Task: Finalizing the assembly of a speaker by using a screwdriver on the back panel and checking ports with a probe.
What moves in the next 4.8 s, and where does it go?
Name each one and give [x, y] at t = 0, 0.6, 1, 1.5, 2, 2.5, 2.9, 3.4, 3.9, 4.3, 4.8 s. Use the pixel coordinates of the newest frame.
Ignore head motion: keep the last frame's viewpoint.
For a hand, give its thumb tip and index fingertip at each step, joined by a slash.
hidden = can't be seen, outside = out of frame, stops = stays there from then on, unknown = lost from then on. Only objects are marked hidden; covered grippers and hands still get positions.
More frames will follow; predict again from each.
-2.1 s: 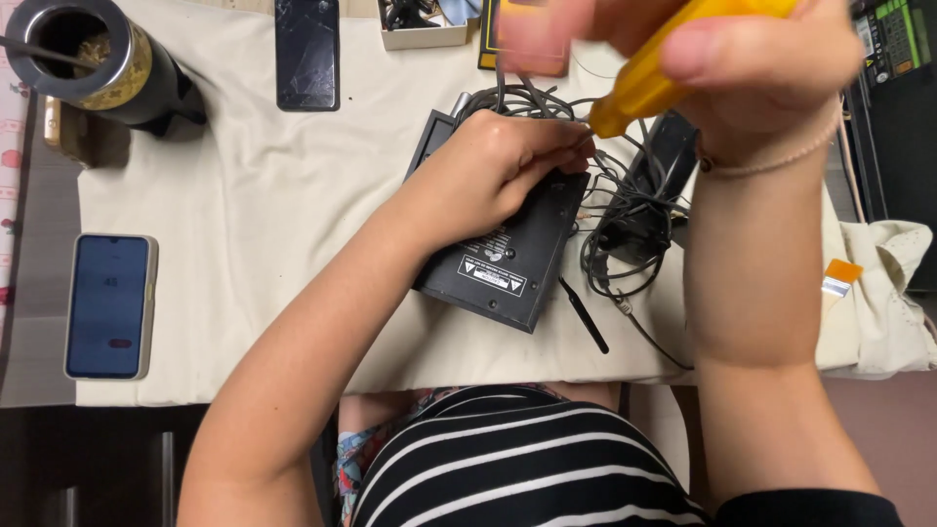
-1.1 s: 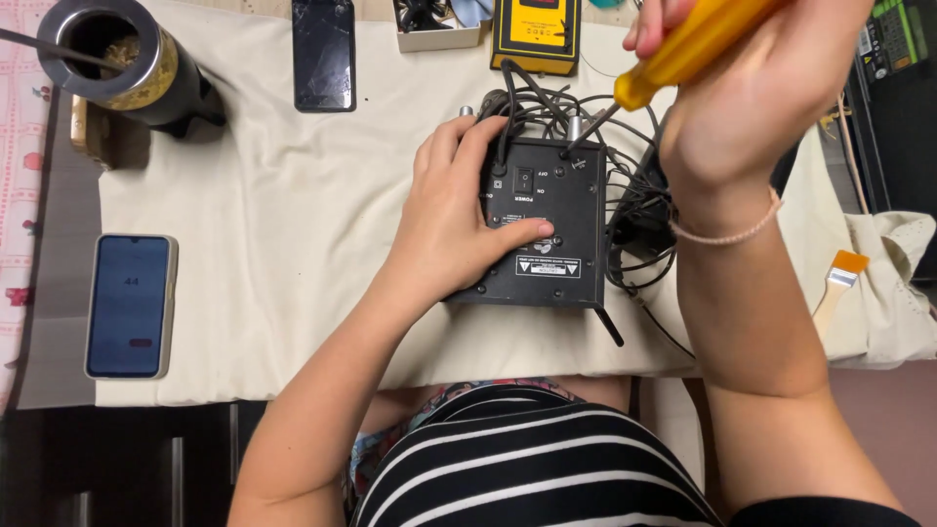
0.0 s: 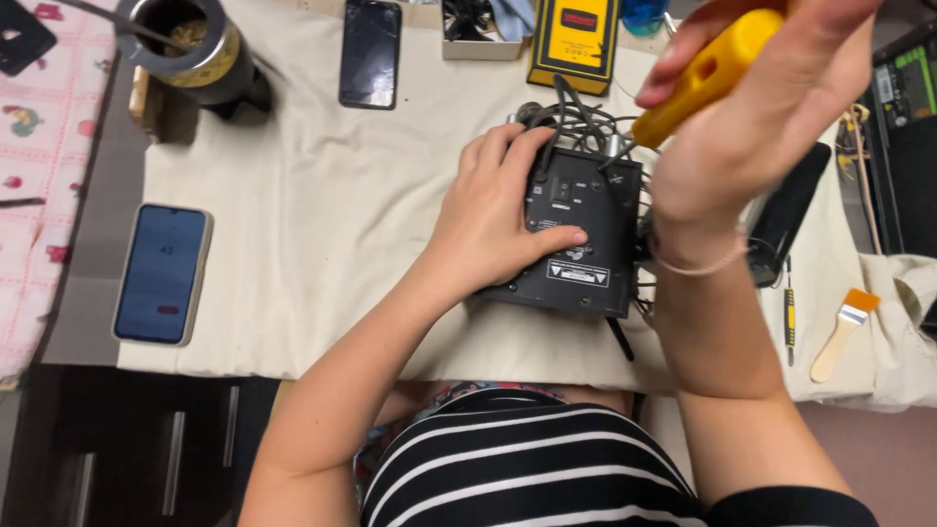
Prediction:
black speaker box: [564, 231] [553, 250] [559, 250] [595, 246] [560, 237] [571, 256] [584, 271] [550, 260] [562, 260] [547, 260] [551, 264]
yellow-handled screwdriver: [676, 105] [721, 141] [733, 139] [688, 126] [746, 136] [770, 136] [718, 137] [740, 121] [737, 112] [737, 117] [703, 193]
left hand: [583, 238]/[548, 133] [564, 264]/[597, 155] [571, 264]/[583, 152] [558, 258]/[507, 193] [539, 197]/[533, 90] [524, 235]/[525, 165] [529, 282]/[480, 222] [500, 208]/[511, 144] [493, 228]/[488, 168] [491, 211]/[498, 156] [501, 219]/[525, 147]
right hand: [844, 7]/outside [742, 93]/[792, 29] [778, 47]/[836, 30] [785, 35]/[843, 34] [823, 69]/[786, 84] [916, 17]/[827, 94] [834, 23]/[825, 38] [785, 46]/[772, 14] outside/[797, 80] [746, 103]/[774, 64] [788, 179]/[783, 197]

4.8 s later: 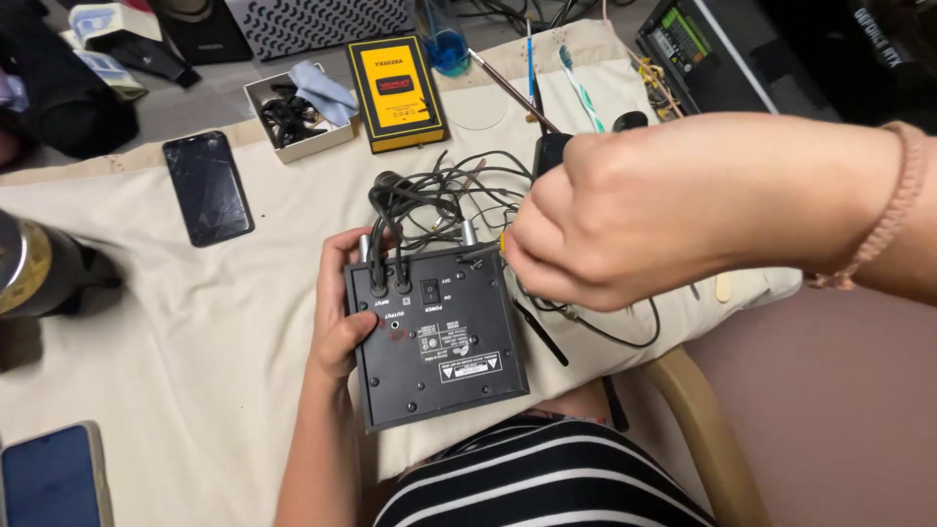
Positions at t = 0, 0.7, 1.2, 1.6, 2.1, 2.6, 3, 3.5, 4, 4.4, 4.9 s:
black speaker box: [436, 335] [438, 340] [436, 332] [434, 337] [444, 337] [410, 287] stops
yellow-handled screwdriver: [509, 246] [506, 232] [468, 240] [480, 234] [526, 221] [449, 94] [434, 101] [420, 112] [479, 105] [531, 207] [566, 228]
small black screw: hidden hidden hidden hidden hidden hidden hidden hidden [416, 84] [436, 244] [400, 269]
left hand: [372, 317]/[373, 234] [371, 324]/[371, 245] [365, 317]/[368, 241] [355, 325]/[362, 245] [371, 326]/[362, 249] [339, 282]/[325, 209] [335, 279]/[304, 194] [274, 303]/[232, 265] [317, 324]/[241, 278] [433, 273]/[420, 248] [401, 278]/[396, 264]
right hand: [564, 214]/[573, 224] [488, 227]/[557, 225] [537, 194]/[568, 194] [540, 217]/[545, 238] [510, 206]/[571, 223] [426, 121]/[444, 116] [431, 128]/[436, 110] [426, 123]/[427, 115] [420, 105]/[455, 101] [452, 226]/[493, 221] [593, 248]/[645, 192]

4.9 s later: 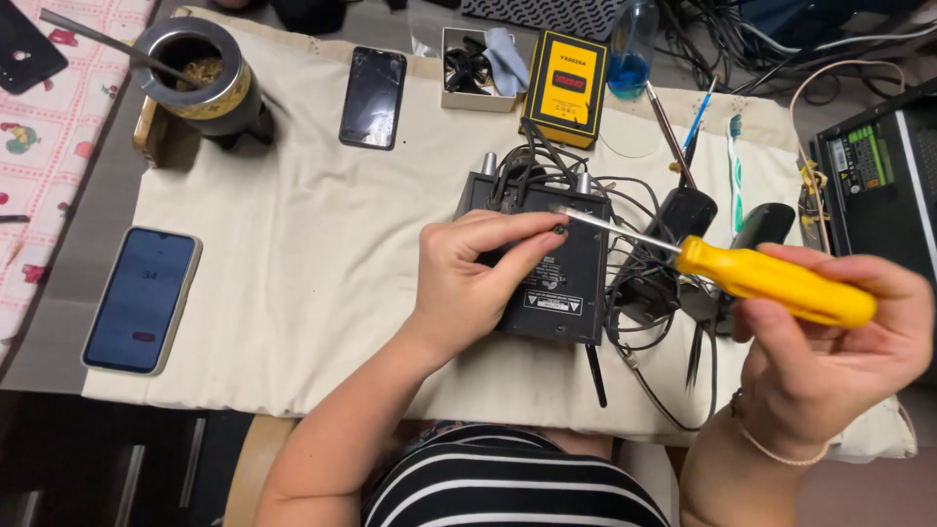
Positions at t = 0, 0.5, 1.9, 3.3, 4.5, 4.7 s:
yellow-handled screwdriver: [725, 266] [780, 285] [799, 288] [733, 179] [702, 167] [711, 169]
small black screw: [561, 228] [577, 258] [591, 267] [627, 222] hidden hidden
left hand: [556, 237]/[560, 222] [569, 256]/[577, 246] [583, 271]/[586, 261] [584, 260]/[597, 199] [634, 221]/[635, 227] [633, 225]/[646, 207]
right hand: [747, 296]/[829, 267] [913, 306]/[910, 255] [920, 281]/outside [731, 150]/[834, 98] [729, 154]/[780, 102] [681, 127]/[795, 111]

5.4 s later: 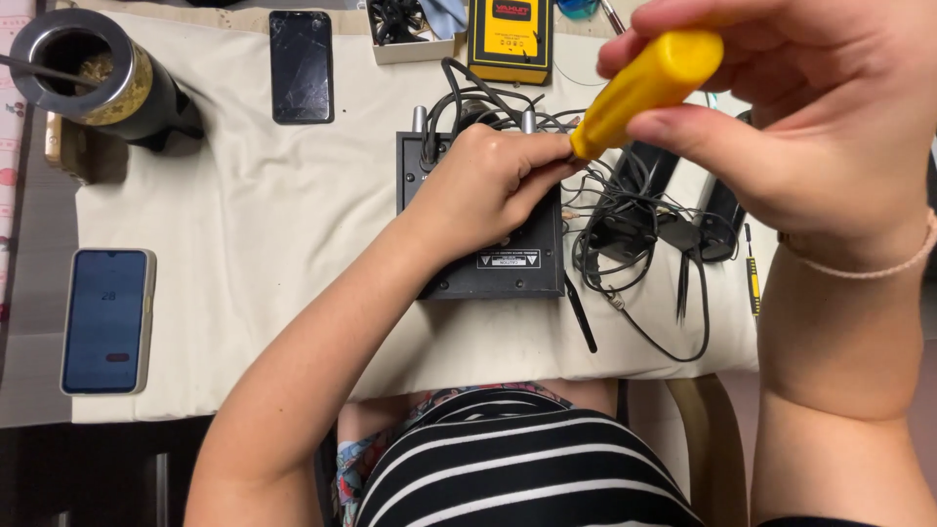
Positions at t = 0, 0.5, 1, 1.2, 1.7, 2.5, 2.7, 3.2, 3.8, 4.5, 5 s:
yellow-handled screwdriver: [615, 114] [632, 114] [630, 117] [608, 128] [621, 127] [624, 118] [608, 111] [639, 111] [645, 111] [626, 112] [665, 98]
left hand: [571, 168]/[589, 163] [572, 171]/[580, 172] [575, 171]/[569, 177] [571, 175]/[579, 178] [569, 175]/[573, 182] [574, 177]/[593, 174] [570, 221]/[568, 124] [568, 269]/[531, 125] [570, 268]/[543, 113] [569, 265]/[544, 124] [569, 261]/[540, 125]
right hand: [617, 120]/[656, 21] [593, 104]/[692, 35] [579, 108]/[670, 55] [591, 151]/[645, 55] [576, 119]/[683, 62] [625, 130]/[670, 87] [582, 122]/[711, 73] [617, 103]/[730, 75] [663, 101]/[671, 29] [607, 85]/[637, 50] outside

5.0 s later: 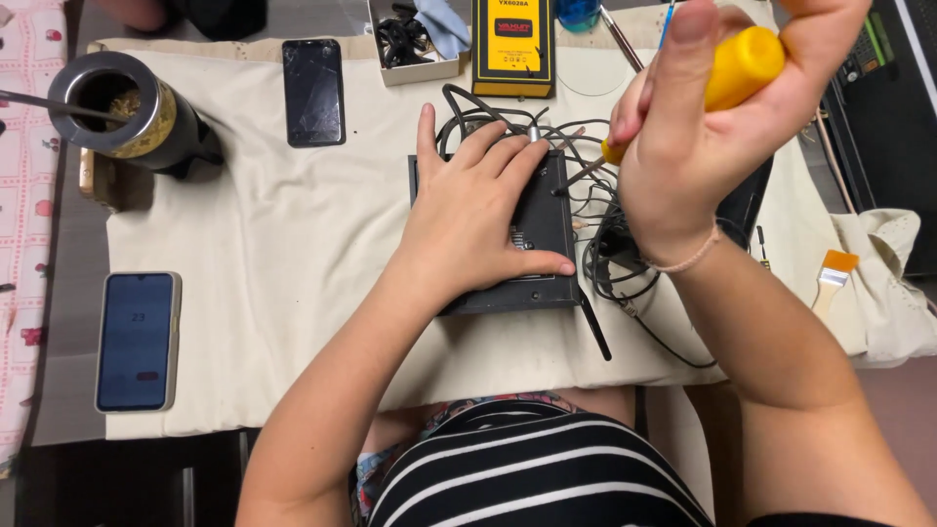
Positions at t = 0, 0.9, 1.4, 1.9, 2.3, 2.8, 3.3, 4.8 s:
yellow-handled screwdriver: [651, 124] [641, 137] [679, 123] [549, 22] [537, 42] [553, 39] [544, 49] [771, 182]
left hand: [573, 275]/[540, 144] [568, 283]/[540, 148] [570, 282]/[536, 150] [566, 280]/[531, 149] [569, 276]/[524, 148] [566, 277]/[524, 150] [562, 271]/[526, 144] [552, 243]/[545, 224]
right hand: [688, 15]/outside [619, 80]/[662, 74] [737, 7]/[761, 47] [536, 35]/[542, 14] [525, 57]/[539, 44] [545, 51]/[553, 34] [549, 58]/[545, 55] outside

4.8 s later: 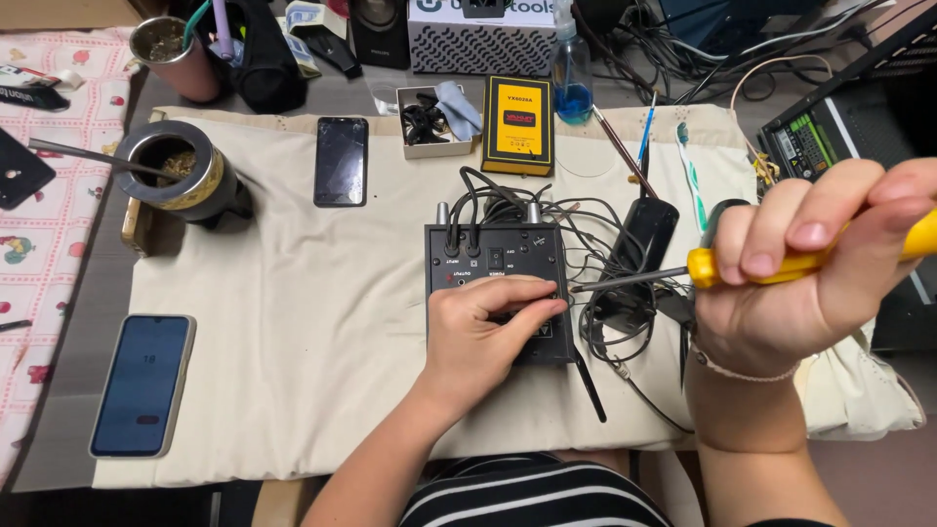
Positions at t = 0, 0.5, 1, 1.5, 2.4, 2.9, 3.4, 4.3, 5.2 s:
yellow-handled screwdriver: [739, 263] [726, 260] [710, 244] [715, 253] [676, 258] [666, 262] [637, 293] [632, 300] [642, 280]
small black screw: [562, 296] [563, 301] [568, 303] [574, 313] [560, 315] [560, 312] [560, 317] [558, 326] hidden
left hand: [558, 305]/[553, 289] [565, 312]/[557, 301] [569, 317]/[561, 308] [578, 318]/[572, 312] [504, 283]/[503, 234] [511, 286]/[520, 241] [570, 320]/[580, 308] [576, 376]/[546, 291] [592, 332]/[604, 310]
right hand: [918, 216]/[882, 208] [894, 199]/[859, 195] [871, 190]/[834, 186] [900, 192]/[853, 192] [763, 199]/[747, 201] [734, 208]/[729, 209] [717, 284]/[698, 231] [677, 285]/[635, 278] [625, 305]/[730, 275]

